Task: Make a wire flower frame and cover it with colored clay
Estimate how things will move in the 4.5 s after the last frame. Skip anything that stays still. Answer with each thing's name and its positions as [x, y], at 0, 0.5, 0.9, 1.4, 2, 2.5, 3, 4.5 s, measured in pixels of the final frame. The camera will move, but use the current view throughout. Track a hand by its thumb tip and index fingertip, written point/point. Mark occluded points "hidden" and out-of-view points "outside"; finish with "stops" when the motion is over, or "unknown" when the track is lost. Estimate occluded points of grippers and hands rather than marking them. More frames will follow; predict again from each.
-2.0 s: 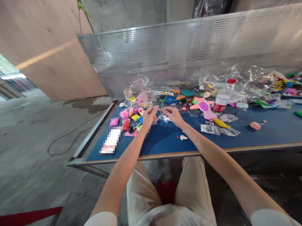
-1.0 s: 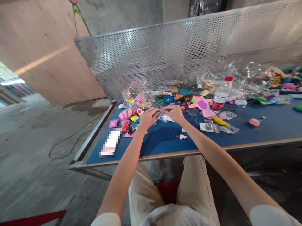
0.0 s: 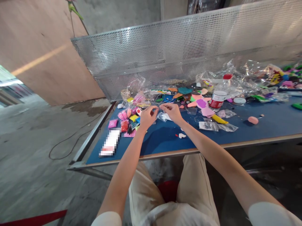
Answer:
silver wire flower frame: [159, 107] [158, 107] [160, 107] [160, 107] [160, 107] [157, 107] [155, 108] [155, 123]
left hand: [158, 109]/[158, 109] [158, 109]/[159, 109] [161, 112]/[162, 109] [158, 112]/[162, 110] [160, 113]/[162, 111] [160, 112]/[154, 106] [161, 113]/[154, 111] [157, 114]/[157, 116]
right hand: [160, 106]/[159, 109] [160, 107]/[160, 109] [161, 106]/[161, 108] [162, 106]/[160, 108] [161, 106]/[159, 108] [159, 104]/[159, 108] [159, 106]/[159, 111] [157, 121]/[159, 122]

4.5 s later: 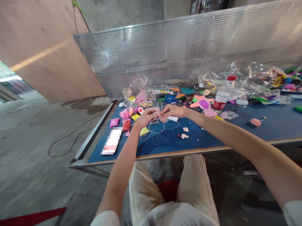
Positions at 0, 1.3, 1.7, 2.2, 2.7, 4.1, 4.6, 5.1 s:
silver wire flower frame: [158, 123] [157, 116] [157, 113] [157, 115] [158, 118] [157, 119] [157, 120] [157, 110]
left hand: [160, 114]/[160, 116] [163, 113]/[160, 110] [161, 109]/[159, 112] [161, 111]/[157, 116] [158, 115]/[160, 110] [161, 112]/[161, 109] [162, 115]/[158, 114] [161, 115]/[161, 109]
right hand: [161, 120]/[162, 122] [162, 113]/[162, 114] [161, 110]/[160, 112] [160, 113]/[160, 115] [162, 113]/[162, 114] [159, 117]/[161, 119] [159, 118]/[161, 119] [160, 109]/[162, 111]

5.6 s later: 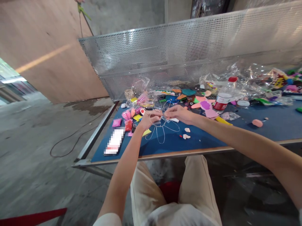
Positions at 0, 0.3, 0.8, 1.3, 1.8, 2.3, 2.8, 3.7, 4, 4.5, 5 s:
silver wire flower frame: [160, 121] [158, 122] [158, 127] [157, 120] [157, 121] [157, 121] [159, 121] [159, 107] [158, 108] [160, 98] [162, 103]
left hand: [161, 118]/[159, 116] [160, 119]/[161, 114] [162, 122]/[158, 121] [161, 115]/[157, 117] [162, 115]/[156, 117] [161, 116]/[160, 114] [161, 114]/[162, 110] [153, 109]/[155, 104] [161, 115]/[159, 109] [154, 105]/[152, 102] [151, 103]/[155, 101]
right hand: [164, 116]/[166, 118] [162, 117]/[163, 119] [161, 120]/[161, 122] [158, 118]/[160, 121] [157, 118]/[159, 121] [157, 120]/[159, 124] [161, 117]/[162, 118] [167, 110]/[168, 112] [164, 109]/[166, 110] [169, 90]/[170, 83] [173, 99]/[169, 103]

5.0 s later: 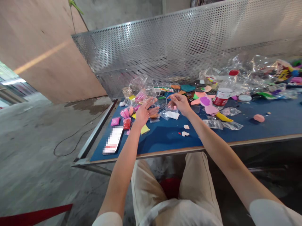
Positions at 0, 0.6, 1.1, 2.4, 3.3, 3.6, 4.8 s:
left hand: [148, 100]/[152, 98] [153, 104]/[153, 103] [156, 103]/[156, 103] [161, 109]/[161, 110] [163, 108]/[161, 110] [162, 109]/[161, 112] [160, 105]/[158, 105]
right hand: [170, 96]/[166, 100] [167, 100]/[165, 103] [160, 105]/[158, 104] [161, 105]/[162, 107] [163, 106]/[157, 105] [165, 107]/[158, 108] [157, 106]/[155, 103]

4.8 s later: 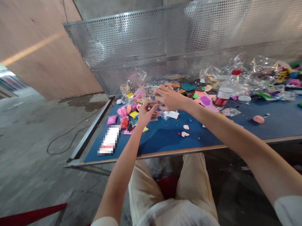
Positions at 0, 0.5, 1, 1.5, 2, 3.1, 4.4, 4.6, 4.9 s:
silver wire flower frame: [159, 104] [159, 104] [158, 102] [157, 106] [159, 107] [163, 113] [167, 112] [167, 111] [166, 108]
left hand: [160, 104]/[157, 104] [161, 107]/[158, 106] [158, 105]/[155, 105] [156, 104]/[153, 98] [158, 106]/[156, 97] [163, 112]/[162, 102] [164, 108]/[162, 103] stops
right hand: [157, 105]/[154, 102] [161, 105]/[157, 105] [155, 98]/[154, 98] [160, 103]/[153, 102] [158, 104]/[156, 104] [161, 109]/[163, 110] [163, 104]/[165, 110] stops

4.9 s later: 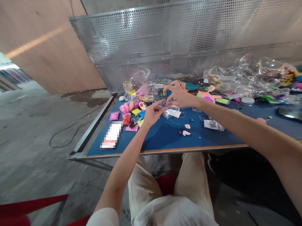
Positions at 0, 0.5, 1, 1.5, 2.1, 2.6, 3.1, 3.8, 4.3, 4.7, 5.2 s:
silver wire flower frame: [169, 106] [168, 104] [167, 106] [166, 106] [166, 107] [164, 109] [157, 106] [166, 105] [167, 104] [169, 106] [168, 116]
left hand: [167, 108]/[166, 101] [165, 105]/[163, 105] [165, 106]/[164, 107] [166, 106]/[164, 107] [164, 107]/[162, 108] [158, 108]/[157, 108] [153, 103]/[151, 102] [163, 112]/[159, 106] [160, 106]/[156, 104] [159, 102]/[164, 96] [161, 112]/[161, 102]
right hand: [165, 104]/[167, 106] [165, 102]/[163, 94] [165, 103]/[166, 106] [166, 103]/[165, 105] [168, 104]/[169, 104] [174, 105]/[173, 104] [167, 111]/[162, 102] [175, 102]/[171, 103] [177, 101]/[174, 102] [177, 105]/[173, 107] [173, 113]/[173, 115]

